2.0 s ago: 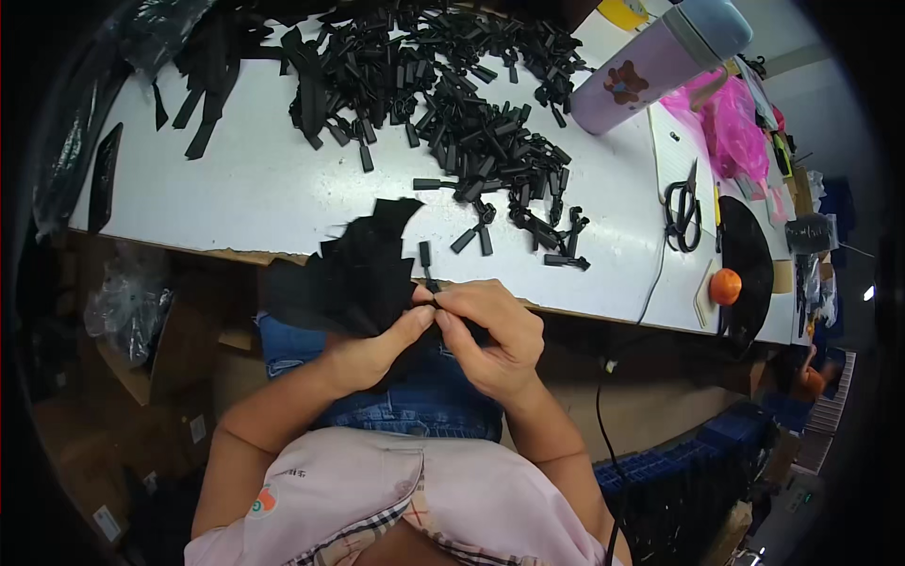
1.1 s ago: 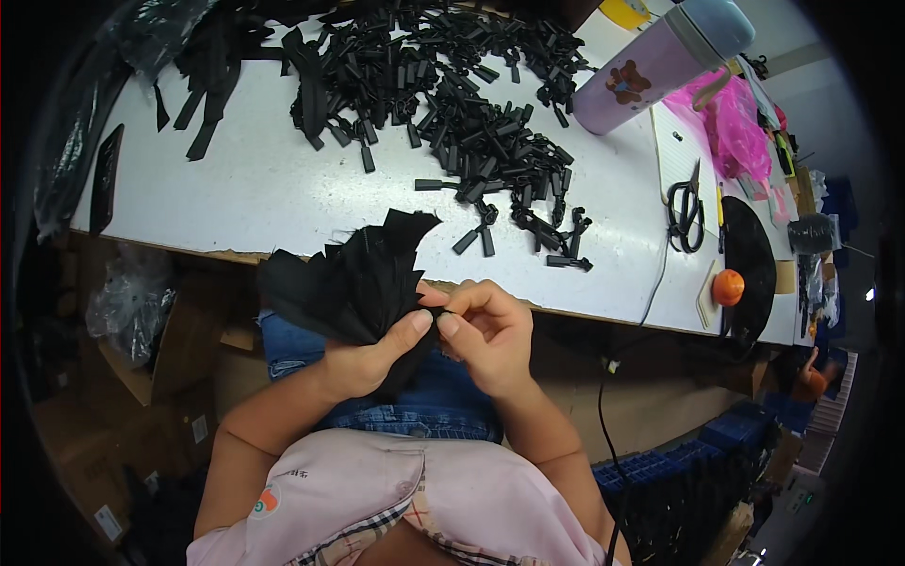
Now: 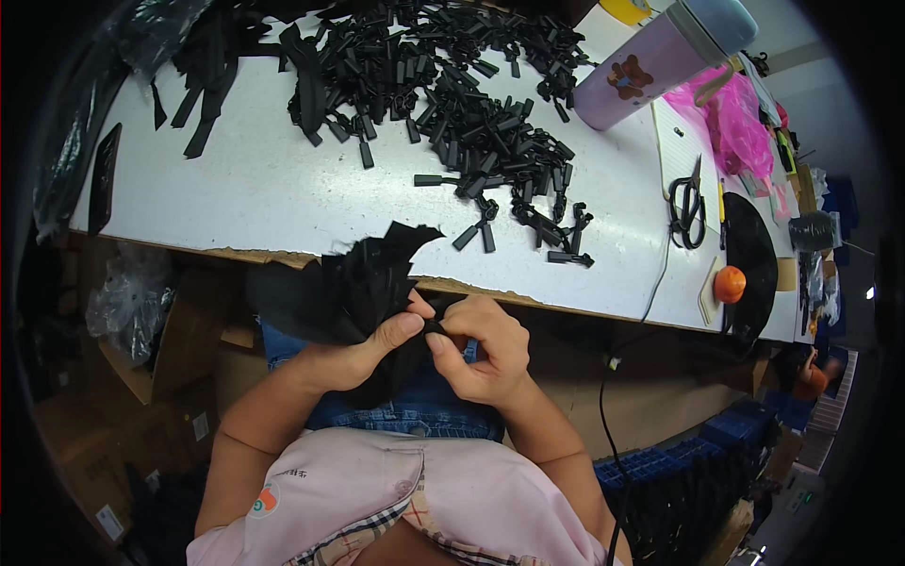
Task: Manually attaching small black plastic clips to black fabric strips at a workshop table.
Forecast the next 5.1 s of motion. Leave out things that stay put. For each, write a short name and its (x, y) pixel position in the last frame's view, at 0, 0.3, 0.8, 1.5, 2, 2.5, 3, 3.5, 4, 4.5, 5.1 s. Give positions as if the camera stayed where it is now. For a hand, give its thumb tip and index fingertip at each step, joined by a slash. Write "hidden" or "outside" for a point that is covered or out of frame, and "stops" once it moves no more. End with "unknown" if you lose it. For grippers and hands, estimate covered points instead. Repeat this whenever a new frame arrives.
bundle of black fabric strips: (353, 294) (360, 293) (347, 279) (359, 266) (358, 266) (358, 265) (368, 268) (367, 284) (357, 269) (361, 279) (364, 298)
small black plastic clip: hidden hidden hidden hidden hidden hidden (507, 244) (446, 270) (438, 276) (435, 271) hidden
left hand: (425, 322)/(426, 295) (411, 301)/(418, 301) (415, 321)/(410, 306) (409, 298)/(414, 280) (413, 301)/(413, 283) (413, 299)/(411, 278) (427, 299)/(426, 284) (429, 315)/(434, 296) (419, 311)/(430, 286) (421, 313)/(435, 284) (424, 326)/(439, 298)
right hand: (435, 335)/(443, 325) (411, 370)/(424, 356) (434, 328)/(441, 320) (516, 206)/(526, 204) (515, 235)/(524, 218) (530, 251)/(533, 247) (517, 258)/(522, 244) (452, 308)/(442, 292) (443, 316)/(444, 310) (441, 316)/(438, 311) (438, 325)/(432, 317)

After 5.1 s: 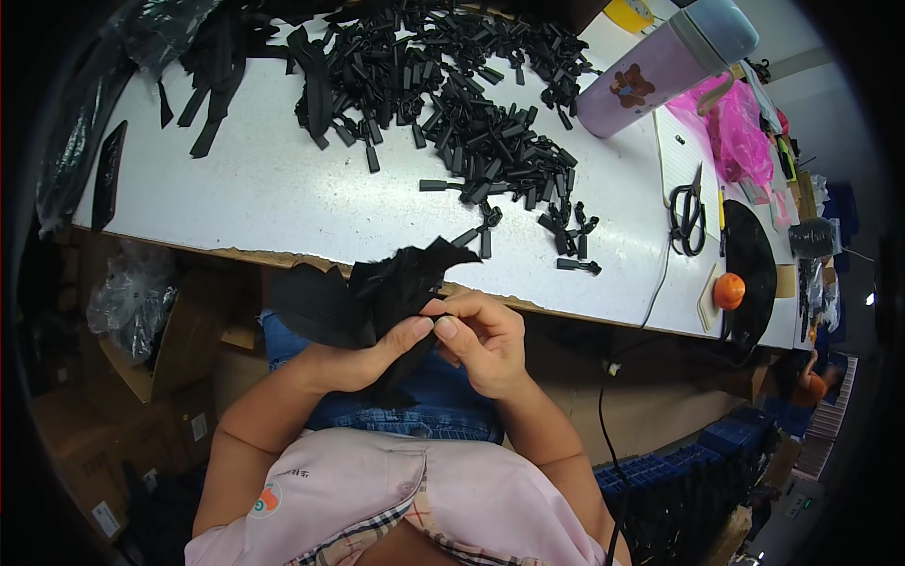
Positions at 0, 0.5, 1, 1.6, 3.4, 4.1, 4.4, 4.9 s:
bundle of black fabric strips: (368, 301) (364, 319) (365, 274) (360, 262) (392, 300) (362, 282) (366, 279) (373, 282)
left hand: (427, 330)/(442, 302) (431, 329)/(418, 319) (421, 331)/(426, 297) (408, 292)/(414, 284) (438, 320)/(438, 308) (428, 317)/(432, 290) (426, 311)/(434, 289) (427, 310)/(438, 289)
right hand: (440, 329)/(435, 321) (432, 340)/(439, 328) (440, 326)/(444, 315) (537, 229)/(548, 220) (460, 319)/(462, 304) (448, 318)/(450, 309) (447, 320)/(449, 316) (439, 315)/(449, 311)

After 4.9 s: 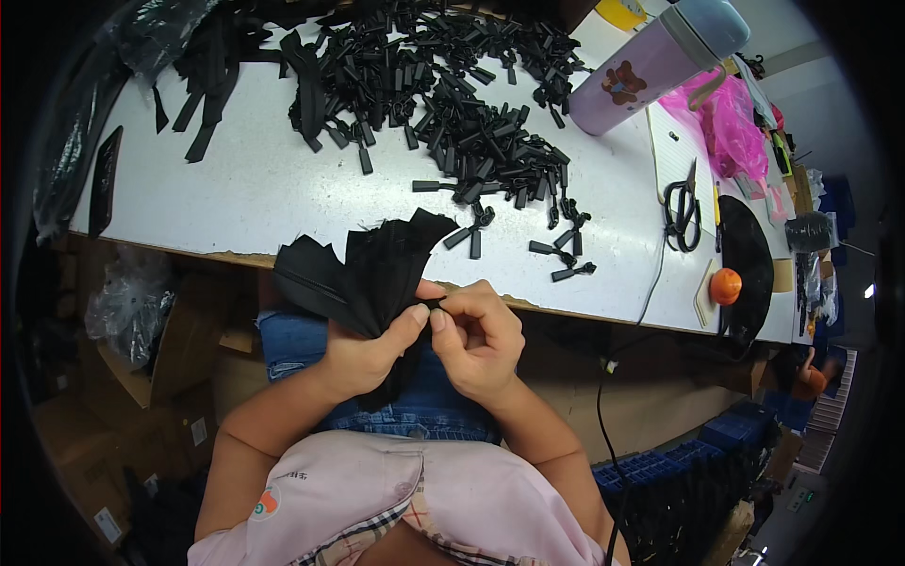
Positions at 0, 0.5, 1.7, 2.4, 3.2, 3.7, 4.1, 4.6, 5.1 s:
bundle of black fabric strips: (368, 283) (368, 297) (352, 278) (369, 267) (393, 297) (368, 281) (373, 278) (380, 289) (383, 275)
small black plastic clip: (573, 272) (573, 272) (573, 272) (571, 272) (451, 286) (449, 286) (443, 273) (442, 275) hidden
left hand: (422, 309)/(432, 288) (424, 318)/(431, 296) (417, 313)/(420, 299) (420, 303)/(420, 291) (438, 318)/(442, 306) (427, 316)/(434, 290) (429, 315)/(438, 291) (432, 323)/(441, 297) (431, 301)/(430, 294)
right hand: (434, 314)/(444, 310) (437, 319)/(438, 317) (435, 319)/(434, 317) (591, 284)/(597, 262) (454, 310)/(461, 298) (450, 315)/(455, 309) (444, 316)/(447, 313) (448, 318)/(447, 317) (437, 314)/(446, 303)

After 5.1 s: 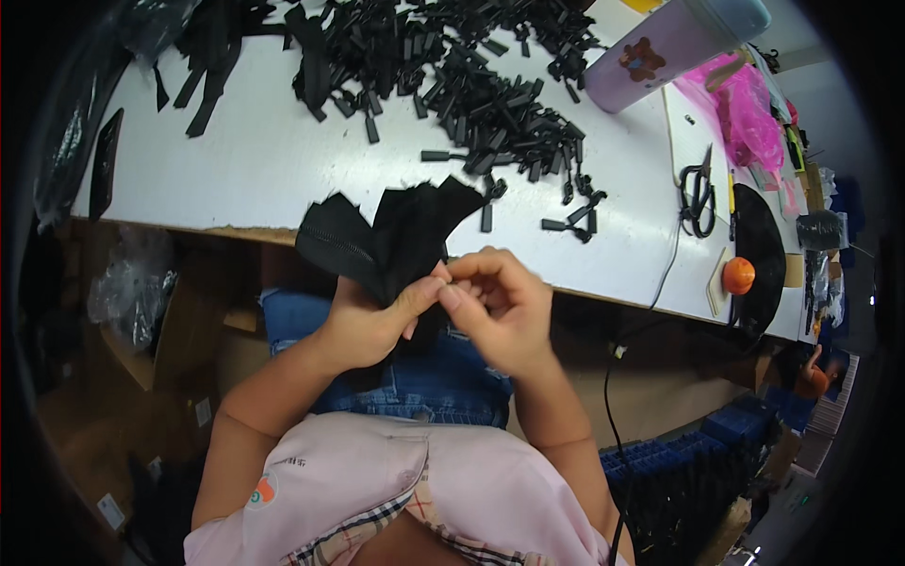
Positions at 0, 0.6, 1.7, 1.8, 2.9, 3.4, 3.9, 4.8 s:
bundle of black fabric strips: (389, 248) (371, 292) (267, 227) (271, 229) (368, 257) (361, 237) (343, 317) (370, 242)
left hand: (440, 276)/(439, 269) (438, 299)/(439, 287) (265, 200)/(302, 200) (268, 202)/(307, 202) (426, 317)/(429, 280) (423, 278)/(420, 254) (431, 307)/(432, 287) (432, 283)/(432, 267)
right hand: (446, 291)/(455, 279) (446, 311)/(454, 294) (437, 319)/(412, 332) (441, 316)/(415, 330) (443, 316)/(452, 307) (505, 224)/(538, 172) (448, 301)/(447, 297) (486, 265)/(491, 253)

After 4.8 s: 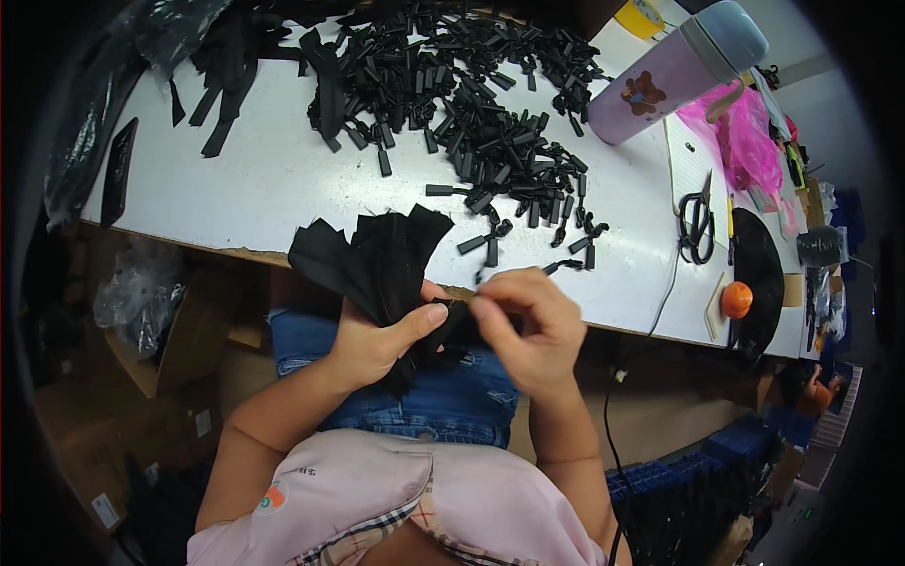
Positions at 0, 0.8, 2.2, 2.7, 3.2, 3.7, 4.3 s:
bundle of black fabric strips: (379, 272) (365, 304) (371, 313) (394, 291) (402, 284) (378, 282) (399, 275)
small black plastic clip: (479, 279) (457, 292) hidden hidden hidden hidden hidden
left hand: (438, 312)/(437, 296) (434, 318)/(436, 291) (427, 321)/(429, 310) (432, 339)/(436, 310) (435, 343)/(437, 311) (439, 331)/(435, 308) (447, 314)/(449, 301)
right hand: (489, 296)/(494, 285) (447, 321)/(457, 308) (434, 349)/(444, 337) (430, 327)/(446, 295) (434, 326)/(444, 311) (456, 333)/(454, 335) (581, 268)/(588, 258)

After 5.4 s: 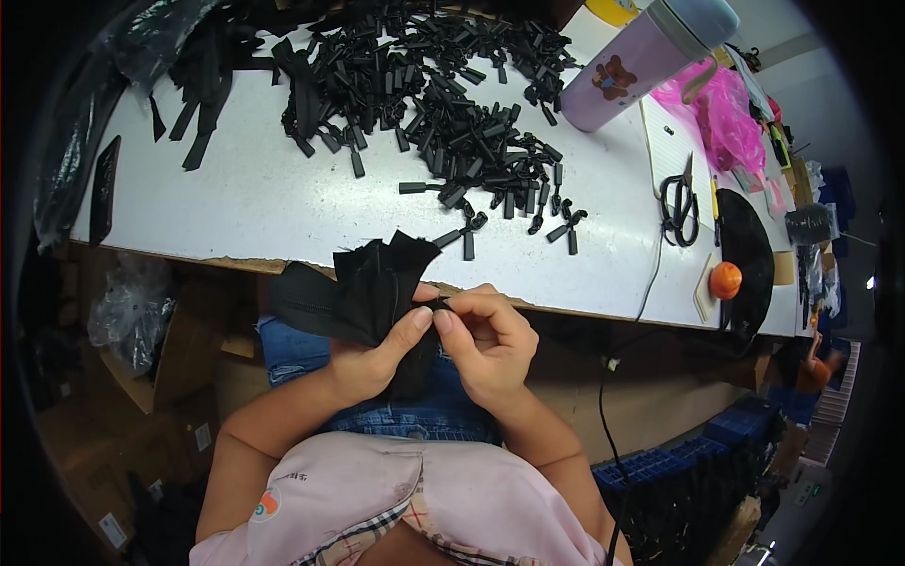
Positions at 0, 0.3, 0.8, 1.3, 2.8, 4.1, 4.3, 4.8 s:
bundle of black fabric strips: (368, 294) (365, 282) (367, 288) (380, 314) (369, 278) (369, 292) (381, 308) (351, 292)
small black plastic clip: (537, 219) (537, 219) (537, 219) (537, 219) (537, 219) (430, 294) (430, 289) (430, 278)
right hand: (440, 317)/(446, 305) (445, 323)/(446, 316) (436, 321)/(441, 314) (440, 323)/(434, 316) (437, 321)/(453, 323) (466, 311)/(472, 293) (452, 318)/(449, 302) (433, 316)/(438, 305)

